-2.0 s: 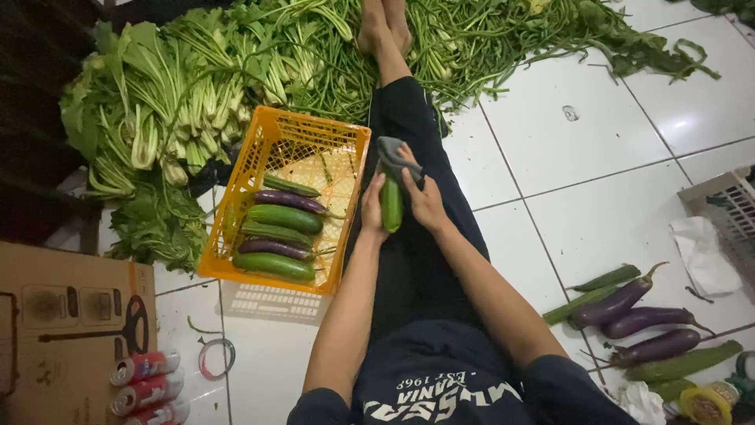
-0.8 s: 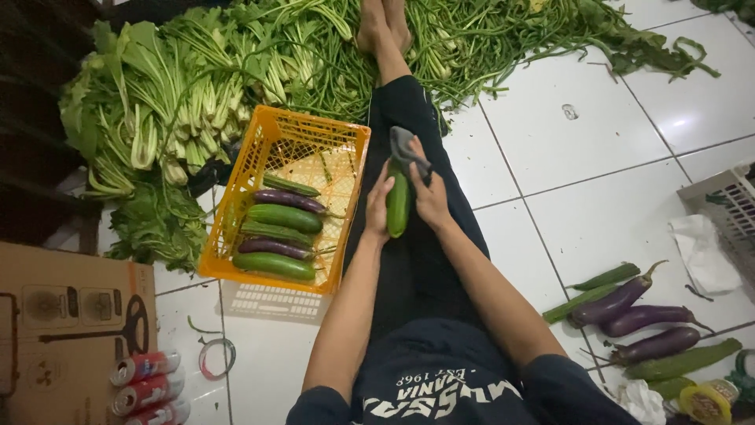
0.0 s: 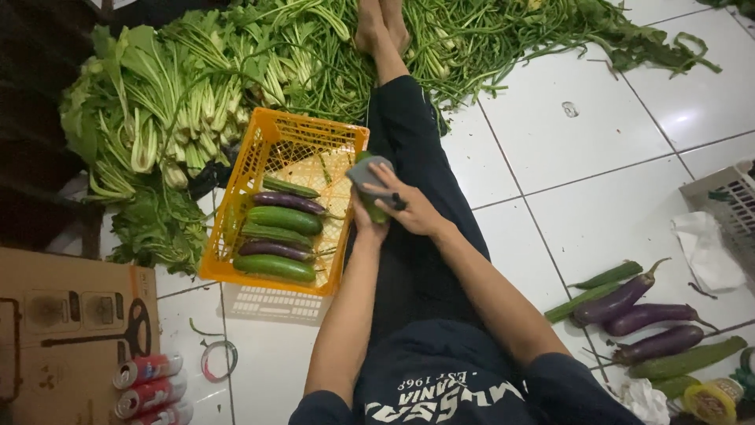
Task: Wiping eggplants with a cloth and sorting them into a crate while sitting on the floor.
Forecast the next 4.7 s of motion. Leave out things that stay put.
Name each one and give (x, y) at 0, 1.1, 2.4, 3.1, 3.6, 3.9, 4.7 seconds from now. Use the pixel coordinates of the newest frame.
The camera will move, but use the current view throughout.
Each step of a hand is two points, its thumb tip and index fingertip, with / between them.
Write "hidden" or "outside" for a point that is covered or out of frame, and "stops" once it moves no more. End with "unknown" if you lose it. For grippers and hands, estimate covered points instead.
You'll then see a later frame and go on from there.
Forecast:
gray cloth: (373, 179) (385, 168) (386, 164) (383, 166) (379, 169) (379, 170) (385, 165)
left hand: (350, 184)/(366, 174) (371, 178)/(377, 162) (365, 177)/(370, 159) (356, 176)/(369, 162) stops
right hand: (375, 201)/(364, 184) (387, 188)/(377, 169) (391, 181)/(382, 164) (390, 182)/(379, 166) (385, 184)/(375, 170) (385, 184)/(375, 172) (392, 177)/(381, 165)

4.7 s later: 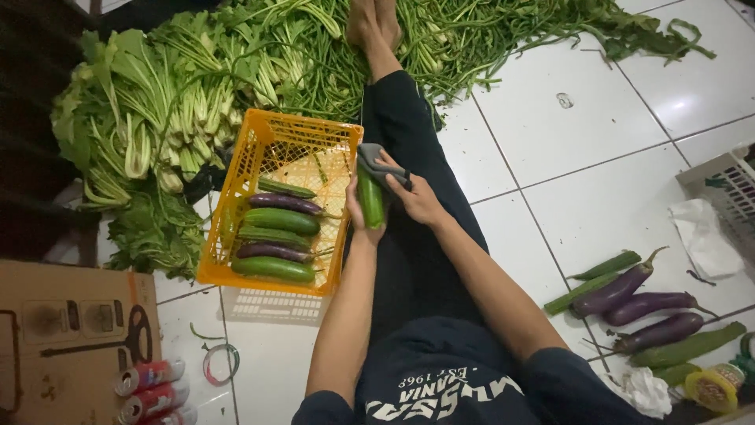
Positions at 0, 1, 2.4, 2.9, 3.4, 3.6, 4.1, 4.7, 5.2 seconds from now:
green eggplant: (370, 194) (365, 193) (368, 193) (380, 192) (390, 193) (388, 182) (376, 172) stops
gray cloth: (379, 163) (375, 166) (382, 164) (402, 156) (389, 157) stops
left hand: (349, 177)/(363, 162) (346, 178)/(364, 167) (352, 179)/(367, 168) (367, 175)/(379, 166) (377, 171)/(365, 158) (376, 173)/(367, 162) (370, 173)/(372, 159) (381, 176)/(369, 160) (379, 174)/(360, 159)
right hand: (386, 175)/(375, 164) (384, 177)/(374, 170) (391, 171)/(380, 173) (408, 155)/(395, 157) (397, 161)/(384, 168) (399, 169)/(389, 173) (406, 168)/(396, 167) (403, 163)/(390, 164) (400, 164)/(389, 170)

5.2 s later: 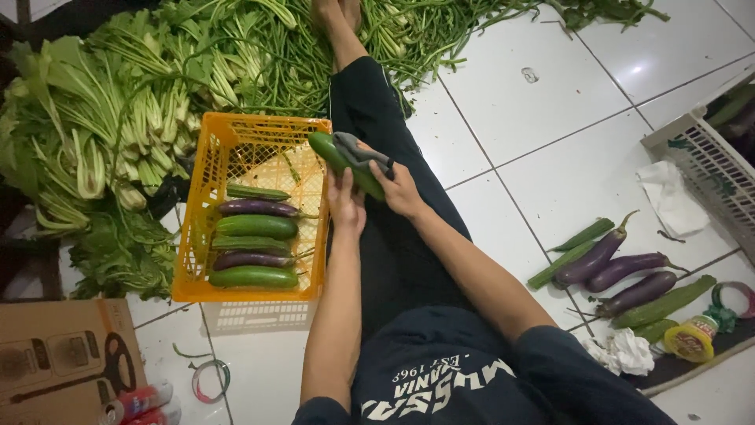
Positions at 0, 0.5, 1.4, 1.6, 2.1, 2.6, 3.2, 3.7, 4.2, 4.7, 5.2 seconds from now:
right hand: (367, 156)/(358, 163) (363, 160)/(354, 158) (371, 159)/(365, 175) (371, 156)/(364, 171) (372, 163)/(368, 180) (378, 164)/(366, 164) (378, 165)/(366, 164) (376, 163)/(365, 162) (372, 163)/(360, 162) (373, 164)/(361, 163) (368, 159)/(355, 159)

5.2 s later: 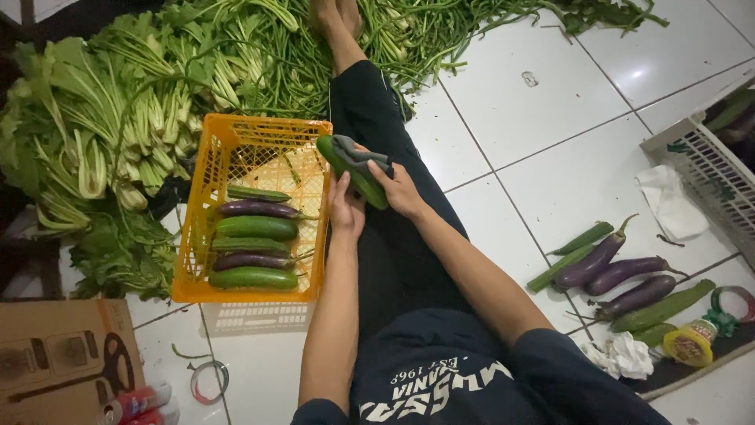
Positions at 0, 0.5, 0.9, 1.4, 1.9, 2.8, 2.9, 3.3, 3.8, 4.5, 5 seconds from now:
green eggplant: (352, 172) (351, 173) (351, 172) (326, 167) (352, 187) (355, 178) (355, 178) (354, 178) (355, 175) (350, 177) (351, 182)
gray cloth: (360, 156) (360, 155) (359, 154) (341, 166) (354, 156) (357, 151) (357, 151) (358, 151) (357, 151) (355, 158) (350, 163)
left hand: (345, 175)/(334, 158) (345, 174)/(333, 158) (346, 175)/(335, 158) (321, 176)/(323, 161) (334, 178)/(347, 167) (336, 175)/(342, 156) (336, 173)/(342, 155) (338, 174)/(342, 158) (342, 174)/(341, 161) (332, 174)/(340, 160) (352, 179)/(339, 164)
right hand: (367, 160)/(354, 160) (371, 165)/(358, 165) (369, 161)/(355, 162) (352, 181)/(342, 162) (363, 166)/(350, 157) (371, 168)/(361, 164) (373, 169)/(361, 164) (369, 168)/(359, 162) (371, 167)/(360, 162) (365, 165)/(352, 169) (358, 179)/(348, 161)

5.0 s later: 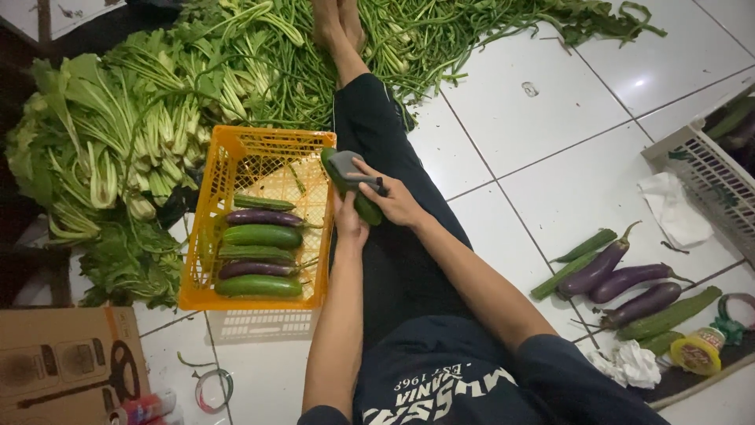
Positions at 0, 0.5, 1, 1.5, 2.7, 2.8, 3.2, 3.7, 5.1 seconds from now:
right hand: (359, 186)/(350, 168) (360, 183)/(351, 166) (359, 182)/(350, 167) (360, 183)/(350, 169) (361, 181)/(352, 167) (361, 183)/(353, 168) (361, 183)/(352, 169) (359, 184)/(351, 171) (369, 164)/(355, 174)

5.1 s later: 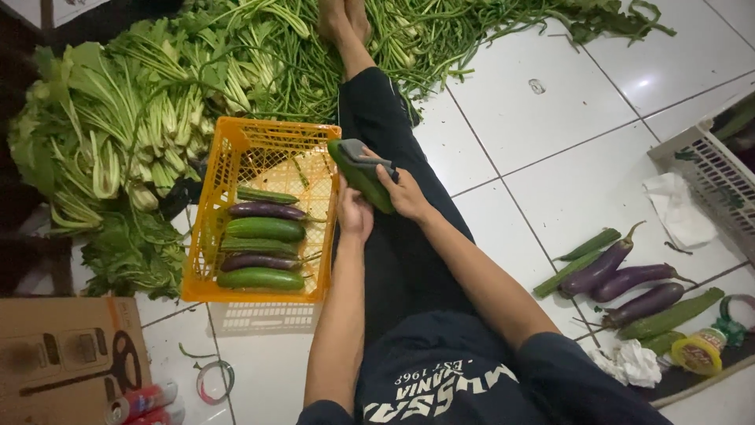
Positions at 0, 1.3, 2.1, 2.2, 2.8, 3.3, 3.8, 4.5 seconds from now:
left hand: (360, 189)/(344, 163) (344, 174)/(342, 162) (352, 168)/(347, 160) (349, 169)/(346, 163) (360, 175)/(348, 163) stops
right hand: (374, 159)/(359, 169) (370, 161)/(362, 177) (375, 175)/(367, 178) (374, 176)/(366, 176) (375, 177)/(368, 181) (364, 177)/(361, 168) stops

